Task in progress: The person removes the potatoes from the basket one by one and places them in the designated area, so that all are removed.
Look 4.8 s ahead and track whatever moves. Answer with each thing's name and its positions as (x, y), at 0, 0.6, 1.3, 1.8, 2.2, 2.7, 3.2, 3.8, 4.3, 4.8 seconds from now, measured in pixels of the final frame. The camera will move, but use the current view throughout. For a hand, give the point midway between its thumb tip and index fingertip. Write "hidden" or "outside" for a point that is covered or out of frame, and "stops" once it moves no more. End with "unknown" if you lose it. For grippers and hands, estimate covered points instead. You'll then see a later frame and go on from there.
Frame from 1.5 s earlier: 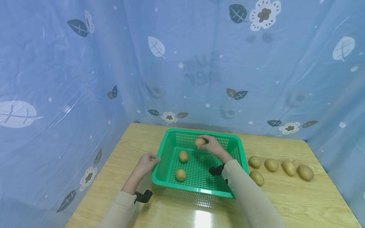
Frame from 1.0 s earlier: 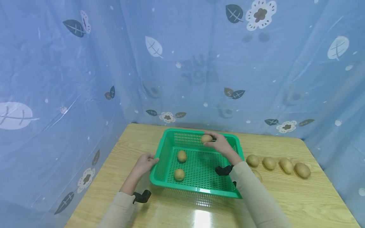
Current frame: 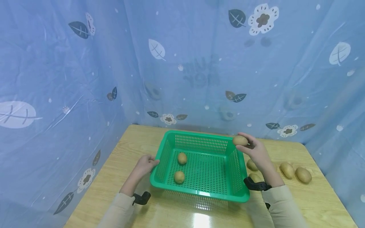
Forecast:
oval brownish potato: (240, 141) (267, 161) (272, 177) (271, 181) stops
right hand: (239, 139) (267, 158) (274, 173) (273, 178) (274, 178) (276, 178) (280, 176) (272, 160) (250, 147) (219, 138)

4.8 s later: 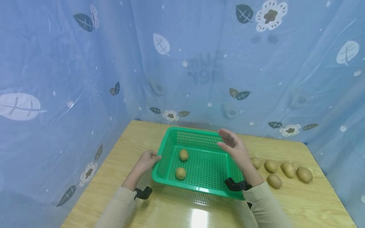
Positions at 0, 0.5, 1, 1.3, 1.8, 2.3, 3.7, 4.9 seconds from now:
oval yellow potato: (184, 155) (184, 155) (184, 155) (184, 155) (184, 155) (184, 155) (199, 141) (256, 145)
right hand: (222, 136) (198, 133) (184, 144) (184, 150) (183, 154) (183, 154) (198, 139) (259, 143)

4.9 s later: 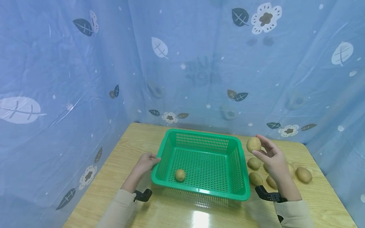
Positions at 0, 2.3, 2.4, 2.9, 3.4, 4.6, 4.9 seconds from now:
oval yellow potato: (254, 145) hidden (293, 185) stops

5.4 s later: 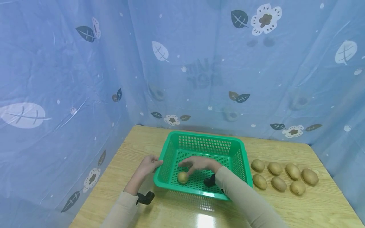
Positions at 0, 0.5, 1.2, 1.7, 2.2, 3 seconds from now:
round yellow potato: (183, 177) (183, 177) (183, 177) (183, 176) (186, 161) (220, 148)
right hand: (182, 171) (182, 177) (180, 179) (181, 177) (185, 161) (218, 149)

